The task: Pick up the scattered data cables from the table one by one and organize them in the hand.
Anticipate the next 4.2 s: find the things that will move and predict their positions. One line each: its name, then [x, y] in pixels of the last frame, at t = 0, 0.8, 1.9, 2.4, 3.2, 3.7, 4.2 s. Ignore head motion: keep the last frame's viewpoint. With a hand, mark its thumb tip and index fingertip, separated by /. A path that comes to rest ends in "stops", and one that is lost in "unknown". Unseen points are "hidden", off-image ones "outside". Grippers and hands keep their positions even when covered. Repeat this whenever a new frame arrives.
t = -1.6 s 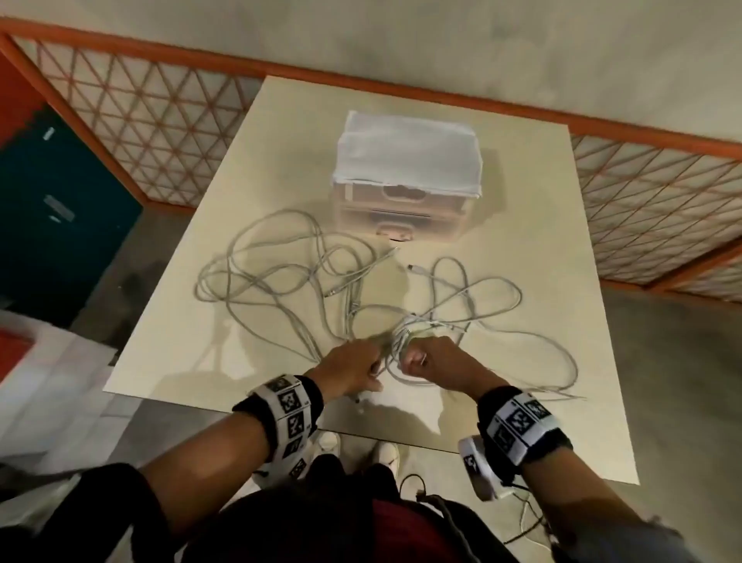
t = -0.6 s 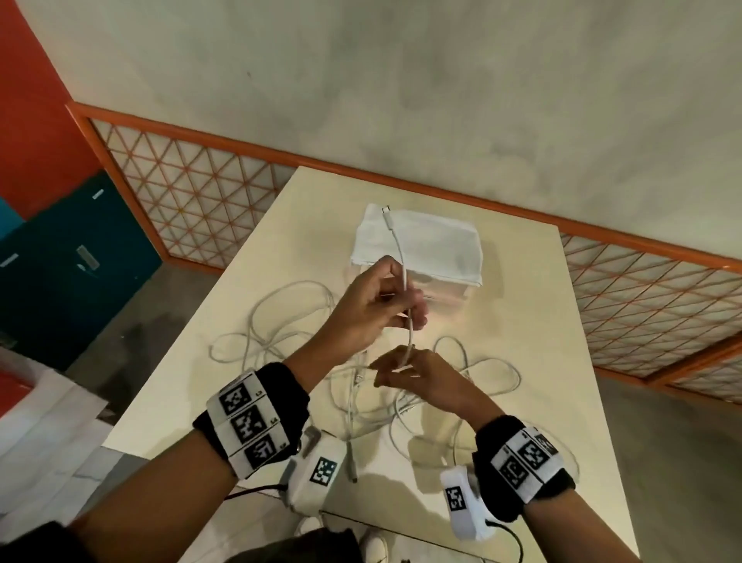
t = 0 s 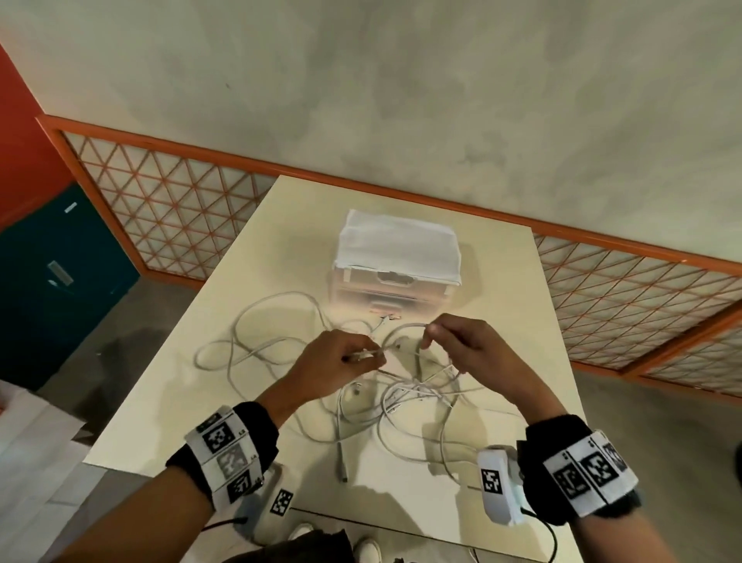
bunch of white data cables: [400, 371] [396, 389] [394, 407] [388, 399] [413, 383] [417, 383] [420, 364]
left hand: [390, 361]/[385, 360] [317, 317]/[318, 335] [330, 359]/[332, 379] [367, 375]/[371, 365] [414, 319]/[427, 331] [428, 297]/[445, 307] [397, 244]/[410, 263]
right hand: [427, 326]/[425, 349] [454, 355]/[475, 372] [462, 416]/[480, 424] [429, 373]/[427, 363] [460, 300]/[449, 295] [436, 313]/[451, 310] [420, 372]/[428, 387]

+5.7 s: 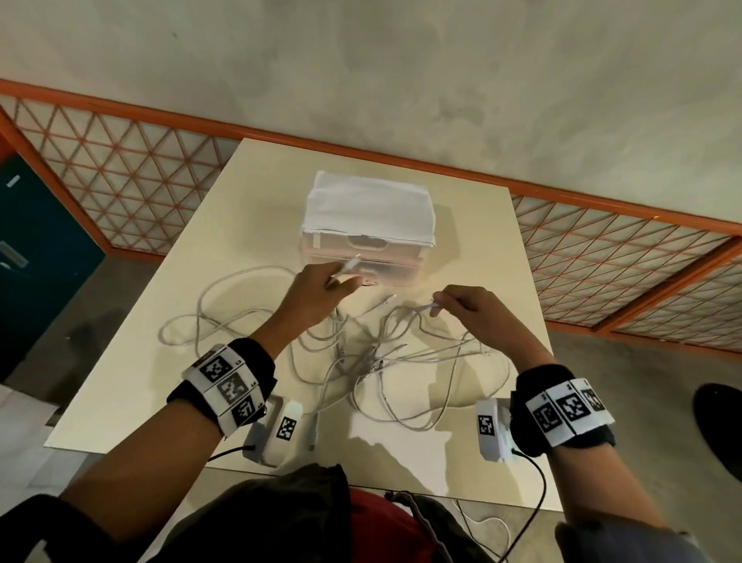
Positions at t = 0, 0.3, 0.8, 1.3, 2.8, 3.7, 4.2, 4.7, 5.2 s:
bunch of white data cables: [377, 342] [383, 342] [401, 291] [379, 289] [325, 322] [354, 331] [353, 325] [378, 301] [371, 279]
left hand: [360, 279]/[357, 273] [402, 281]/[396, 307] [338, 206]/[334, 241] [270, 239]/[271, 258] [302, 302]/[305, 319] [362, 254]/[370, 286] [336, 229]/[342, 261] [374, 302]/[361, 311] [318, 269]/[300, 276]
right hand: [435, 294]/[432, 316] [418, 276]/[418, 296] [449, 330]/[449, 340] [469, 293]/[485, 308] [338, 369]/[335, 370] [361, 309]/[365, 286] [364, 333]/[387, 333] [401, 287]/[412, 306] [433, 278]/[455, 310]

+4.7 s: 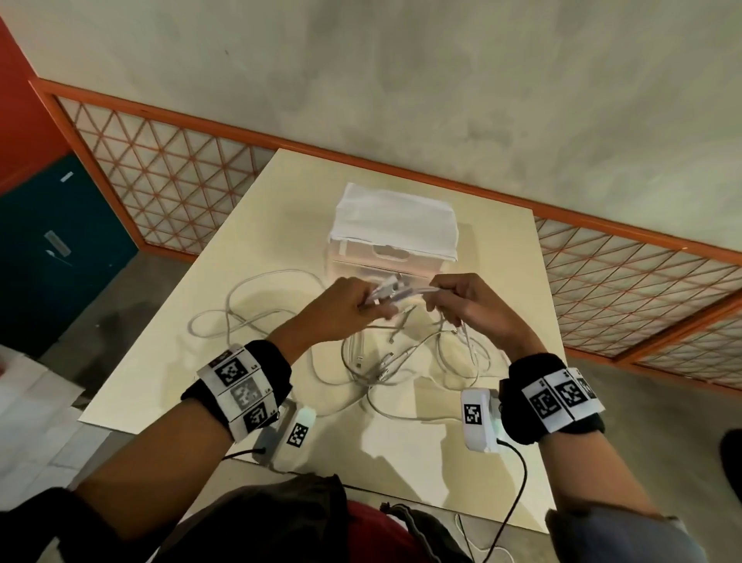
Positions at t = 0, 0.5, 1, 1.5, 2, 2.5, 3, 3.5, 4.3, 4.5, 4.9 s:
bunch of white data cables: [400, 308] [394, 287] [407, 308] [402, 252] [394, 293] [407, 264] [372, 345] [355, 358] [365, 360] [377, 341] [386, 326]
left hand: [396, 308]/[383, 316] [344, 274]/[326, 280] [421, 299]/[429, 306] [340, 231]/[333, 250] [355, 254]/[346, 251] [376, 248]/[362, 270] [341, 315]/[322, 331] [349, 339]/[324, 345] [402, 317]/[387, 304] [429, 298]/[424, 303] [409, 243]/[412, 276]
right hand: [423, 296]/[433, 314] [454, 291]/[474, 323] [423, 272]/[430, 303] [463, 295]/[483, 317] [455, 279]/[461, 301] [451, 300]/[469, 318] [454, 409]/[436, 384] [417, 342]/[396, 343] [423, 263]/[421, 262] [415, 265]/[414, 261] [384, 324]/[388, 283]

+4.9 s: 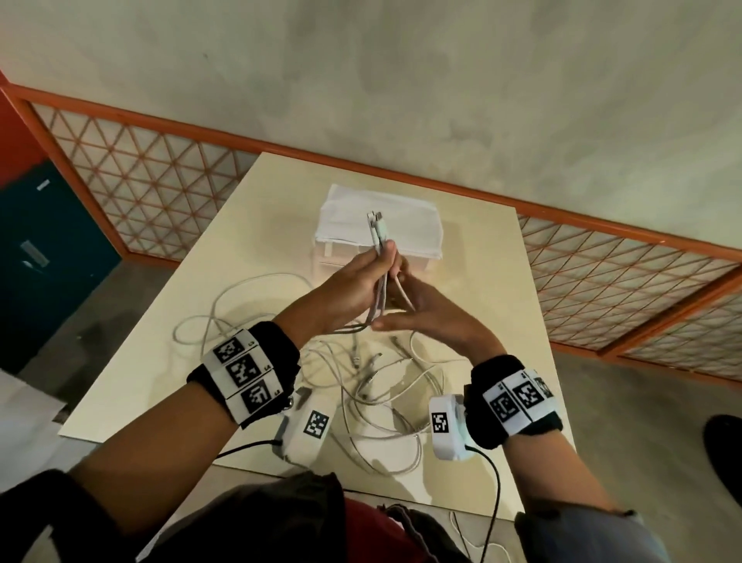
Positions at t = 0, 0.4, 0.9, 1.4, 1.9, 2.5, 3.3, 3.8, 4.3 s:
bunch of white data cables: [371, 325] [373, 307] [388, 285] [381, 276] [399, 309] [406, 295] [383, 264] [373, 260] [381, 269]
left hand: [391, 241]/[395, 274] [355, 205]/[356, 240] [384, 294]/[375, 302] [319, 276]/[295, 275] [401, 269]/[408, 282] [393, 244]/[378, 280] [365, 202]/[337, 234] [346, 192]/[323, 229] [375, 198]/[344, 227]
right hand: [369, 324]/[373, 282] [363, 313]/[384, 327] [396, 290]/[414, 300] [437, 301]/[455, 316] [396, 309]/[412, 315] [413, 297]/[424, 277] [410, 283]/[413, 278] [412, 313]/[425, 316] [392, 312]/[431, 249]

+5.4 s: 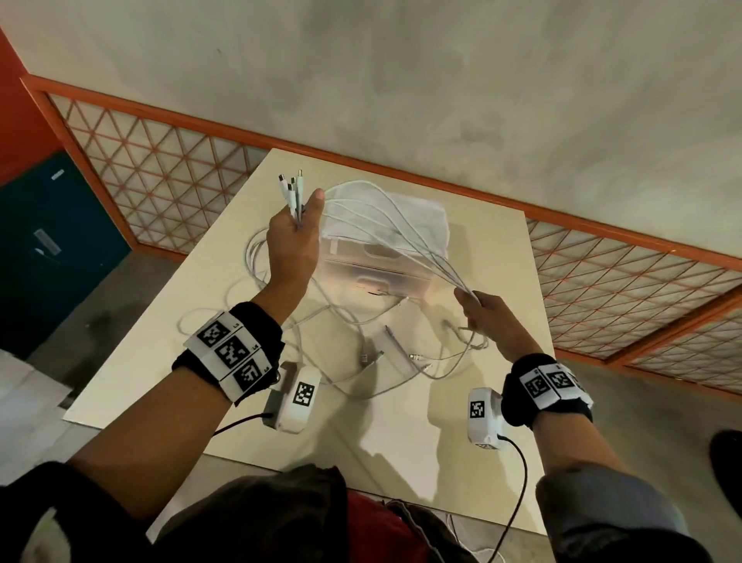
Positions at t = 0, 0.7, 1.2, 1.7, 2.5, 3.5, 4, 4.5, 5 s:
bunch of white data cables: [383, 238] [383, 286] [381, 259] [371, 275] [381, 288] [349, 368] [340, 352] [337, 346] [341, 334]
left hand: [320, 190]/[307, 230] [407, 265]/[410, 286] [388, 232]/[362, 263] [392, 229]/[362, 257] [348, 303]/[324, 302] [354, 375]/[327, 377] [342, 341]/[335, 356] [358, 285]/[345, 302] [347, 244]/[353, 264]
right hand: [456, 291]/[470, 311] [407, 289]/[403, 301] [419, 310]/[413, 309] [414, 321]/[431, 262] [478, 249]/[481, 285] [365, 367]/[384, 382] [372, 358]/[378, 367] [357, 320]/[352, 319] [359, 331]/[356, 343]

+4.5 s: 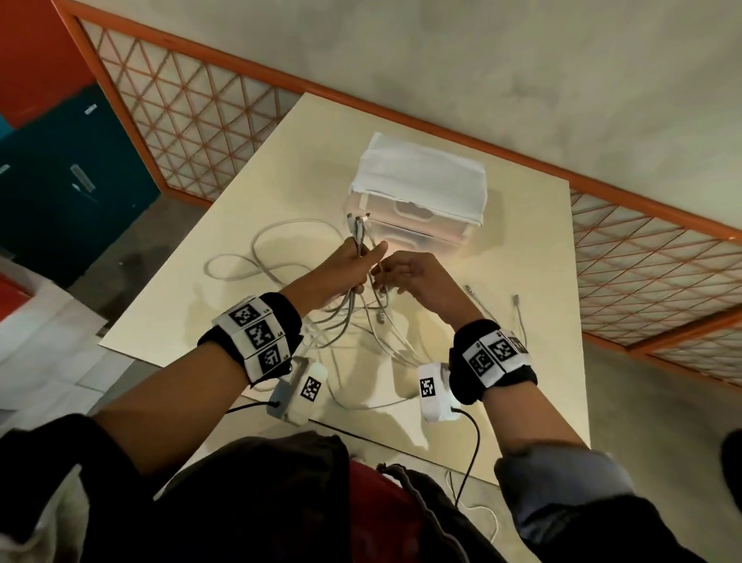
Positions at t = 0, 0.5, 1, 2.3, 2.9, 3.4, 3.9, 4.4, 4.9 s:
bunch of white data cables: [362, 302] [367, 290] [368, 271] [374, 286] [385, 300] [370, 302] [331, 284] [310, 269] [349, 228]
left hand: [388, 242]/[373, 258] [381, 195]/[386, 218] [352, 167]/[356, 199] [382, 212]/[369, 242] [361, 236]/[337, 261] [341, 247]/[326, 252] [338, 196]/[333, 225] [317, 182]/[300, 210] [329, 239]/[316, 250]
right hand: [384, 278]/[378, 276] [385, 290]/[380, 301] [437, 207]/[428, 207] [413, 235]/[418, 267] [477, 231]/[464, 242] [432, 293]/[429, 307] [376, 319]/[371, 269] [330, 276]/[352, 281] [353, 242]/[381, 248]

